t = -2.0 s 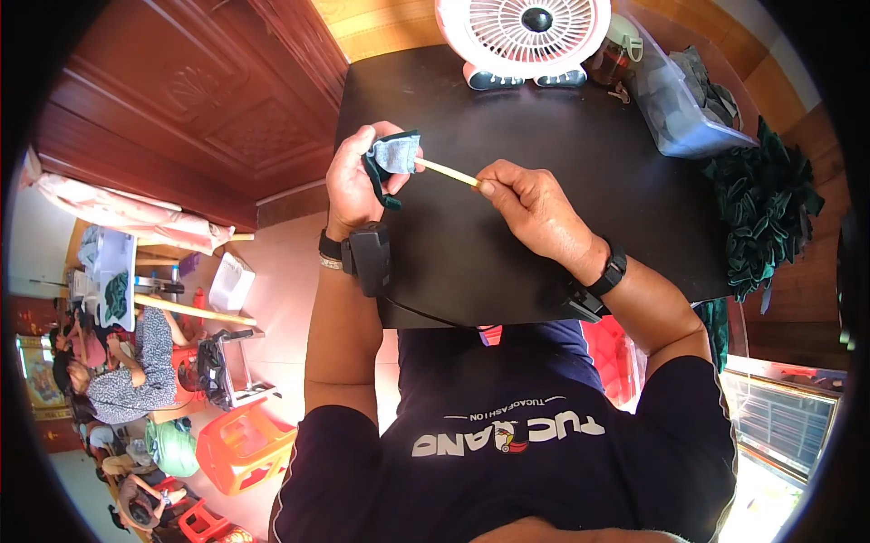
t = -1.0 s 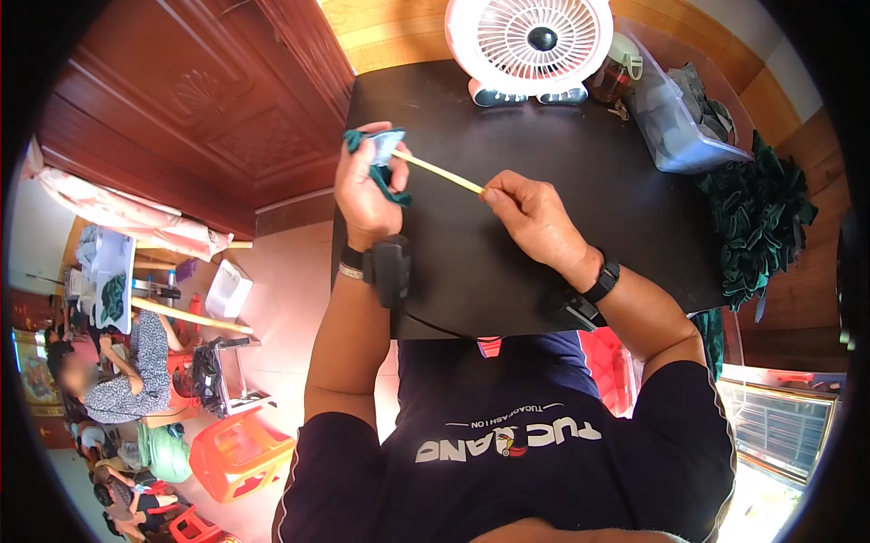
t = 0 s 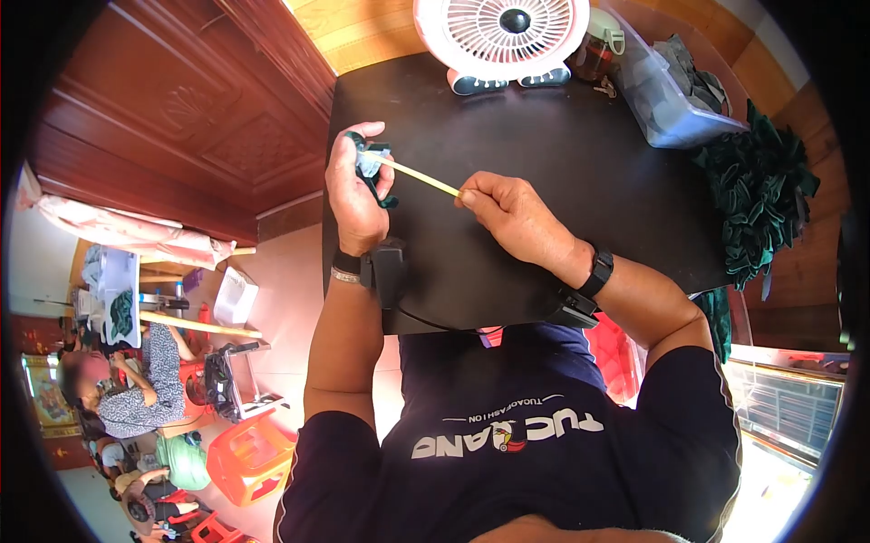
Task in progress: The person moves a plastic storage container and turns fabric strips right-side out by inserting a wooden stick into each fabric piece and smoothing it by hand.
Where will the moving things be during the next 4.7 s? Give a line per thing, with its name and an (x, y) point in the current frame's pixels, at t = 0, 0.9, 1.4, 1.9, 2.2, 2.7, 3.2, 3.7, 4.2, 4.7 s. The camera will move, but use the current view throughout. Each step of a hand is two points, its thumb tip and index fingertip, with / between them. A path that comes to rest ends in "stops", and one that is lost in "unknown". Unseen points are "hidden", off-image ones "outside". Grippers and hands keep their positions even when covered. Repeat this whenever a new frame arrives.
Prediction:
dark green velvet fabric strip: (370, 163) (357, 161) (375, 153) (373, 141) (409, 138) (397, 167) (408, 158) (405, 165) (420, 166) (420, 166)
thin wooden stick: (438, 183) (427, 165) (436, 166) (423, 165) (440, 161) (428, 175) (437, 170) (436, 166) (444, 173) (444, 170)
left hand: (336, 139)/(375, 124) (324, 141)/(366, 126) (343, 140)/(383, 134) (366, 142)/(400, 135) (416, 146)/(451, 141) (338, 145)/(352, 139) (375, 150)/(390, 130) (370, 155)/(383, 133) (397, 163)/(412, 168) (397, 168)/(406, 176)
right hand: (466, 197)/(466, 207) (470, 185)/(475, 186) (468, 184)/(470, 188) (464, 175)/(463, 195) (465, 173)/(461, 195) (455, 186)/(462, 204) (458, 184)/(466, 200) (462, 181)/(472, 188) (457, 181)/(464, 202) (459, 177)/(465, 194)

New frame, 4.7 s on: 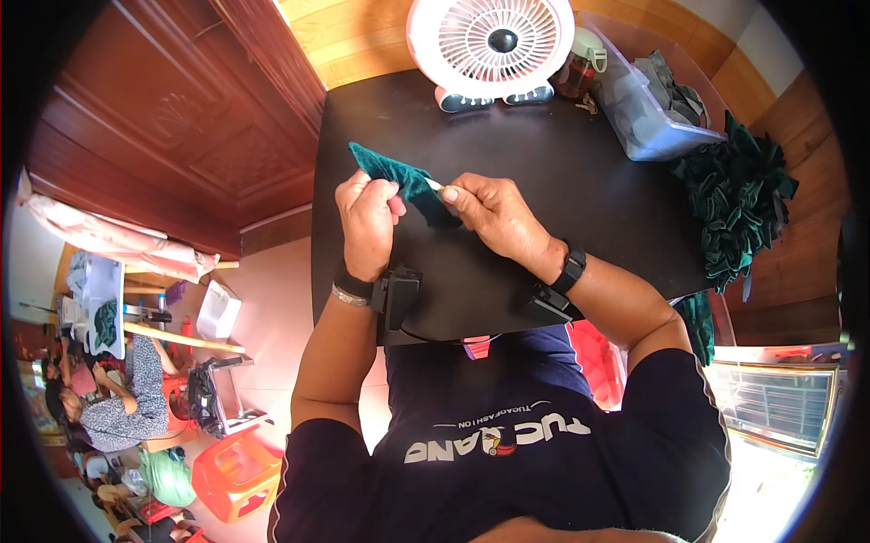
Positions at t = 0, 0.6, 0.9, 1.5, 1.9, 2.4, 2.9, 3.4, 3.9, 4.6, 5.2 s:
dark green velvet fabric strip: (411, 181) (432, 181) (428, 185) (431, 188) (427, 191) (420, 189) (401, 207) (395, 204) (413, 181) (395, 182) (396, 175)
thin wooden stick: (432, 185) (443, 186) (438, 186) (438, 190) (438, 190) (433, 189) (429, 206) (419, 205) (437, 183) (429, 190) (434, 193)
left hand: (388, 182)/(396, 190) (366, 162)/(383, 154) (351, 157)/(371, 146) (369, 164)/(380, 152) (360, 170)/(375, 160) (343, 165)/(361, 151) (340, 155)/(357, 153) (329, 161)/(351, 153) (396, 165)/(408, 163) (354, 164)/(373, 147) (375, 166)/(385, 139)
right hand: (447, 191)/(452, 208) (453, 195)/(454, 221) (452, 194)/(452, 223) (451, 202)/(443, 225) (451, 198)/(453, 227) (453, 196)/(461, 223) (448, 207)/(455, 230) (439, 213)/(447, 230) (452, 195)/(459, 212) (448, 201)/(460, 210) (450, 199)/(452, 219)

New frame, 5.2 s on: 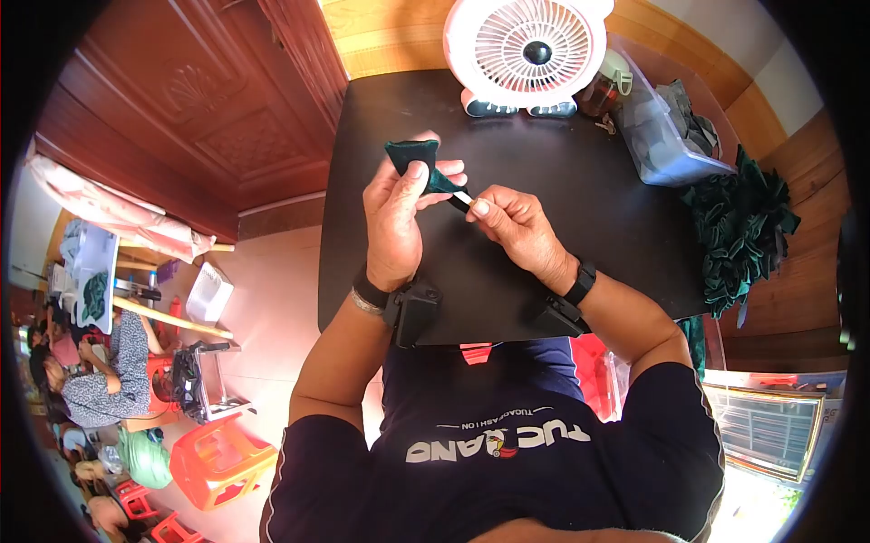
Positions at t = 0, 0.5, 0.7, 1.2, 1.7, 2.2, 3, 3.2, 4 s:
dark green velvet fabric strip: (428, 172) (426, 170) (416, 172) (426, 179) (443, 165) (425, 185) (426, 183) (429, 186) (430, 197)
left hand: (410, 160)/(420, 134) (392, 160)/(422, 146) (383, 157)/(410, 142) (382, 151)/(398, 146) (392, 160)/(401, 150) (367, 154)/(382, 143) (374, 151)/(390, 146) (392, 160)/(403, 162) (398, 158)/(412, 170)

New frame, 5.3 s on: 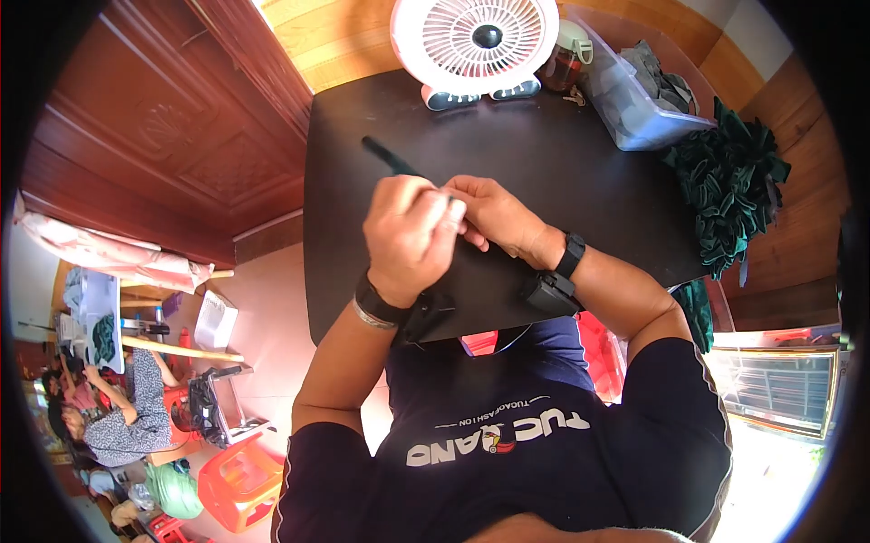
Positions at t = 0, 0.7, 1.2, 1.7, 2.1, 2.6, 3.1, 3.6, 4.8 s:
dark green velvet fabric strip: (402, 166) (391, 177) (378, 184) (386, 181) (386, 180) (379, 181) (383, 182) (374, 197) (377, 205)
thin wooden stick: (438, 189) (426, 185) (417, 196) (421, 201) (421, 194) (420, 192) (423, 197) (430, 202) (430, 213)
left hand: (452, 201)/(444, 201) (343, 164)/(364, 134) (334, 167)/(353, 153) (366, 166)/(378, 157) (361, 167)/(369, 148) (337, 164)/(359, 150) (346, 163)/(369, 163) (320, 168)/(344, 166) (319, 176)/(343, 172)
right hand: (440, 191)/(444, 211) (437, 195)/(433, 199) (438, 205)/(437, 208) (435, 206)/(435, 220) (437, 202)/(439, 215) (438, 204)/(442, 206) (435, 204)/(438, 161) (603, 331)/(648, 173) (684, 394)/(735, 279)

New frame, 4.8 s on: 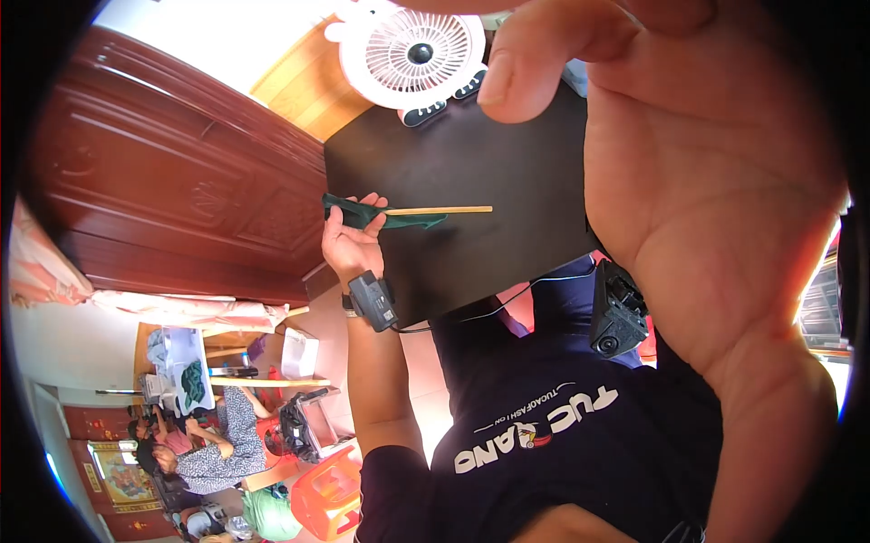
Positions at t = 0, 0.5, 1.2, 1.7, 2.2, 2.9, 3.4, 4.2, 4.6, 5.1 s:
dark green velvet fabric strip: (381, 216) (378, 215) (377, 183) (378, 181) (378, 169) (386, 189) (375, 184) (376, 186) (379, 187) (384, 187)
thin wooden stick: (424, 210) (426, 206) (424, 181) (416, 180) (415, 172) (423, 188) stops
left hand: (331, 207)/(349, 199) (327, 207)/(346, 199) (330, 176)/(350, 169) (339, 179)/(353, 168) (337, 185)/(335, 174) (346, 183)/(352, 171) (335, 186)/(344, 173) (340, 189)/(338, 172) (347, 189)/(343, 168) (353, 186)/(355, 169)
right hand: (595, 294)/(581, 162) (633, 327)/(632, 219) (370, 203)/(348, 114) (440, 183)/(443, 190) (441, 175)/(444, 190) (445, 185)/(451, 199) (433, 190)/(435, 203) stops

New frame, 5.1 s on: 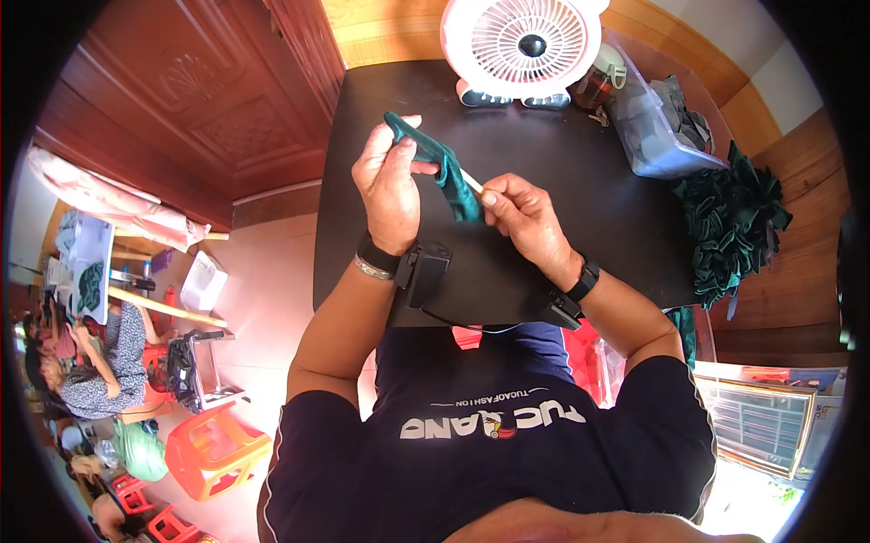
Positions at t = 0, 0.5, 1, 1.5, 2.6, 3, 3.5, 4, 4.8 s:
dark green velvet fabric strip: (442, 159) (443, 173) (434, 161) (450, 191) (458, 175) (464, 152) (465, 150) (477, 146) (444, 273)
thin wooden stick: (469, 179) (473, 180) (465, 178) (475, 194) (510, 171) stops
left hand: (406, 138)/(416, 118) (398, 130)/(427, 135) (382, 125)/(410, 126) (413, 132)/(433, 142) (415, 127)/(444, 132) (405, 122)/(409, 132) (402, 129)/(407, 130) (414, 134)/(421, 136) (319, 305)/(334, 293)
right hand: (486, 193)/(480, 200) (493, 190)/(486, 198) (488, 195)/(486, 199) (489, 197)/(481, 213) (488, 205)/(479, 197) (528, 163)/(526, 159) (534, 167)/(527, 154) (544, 147)/(540, 144) (564, 273)/(548, 265)

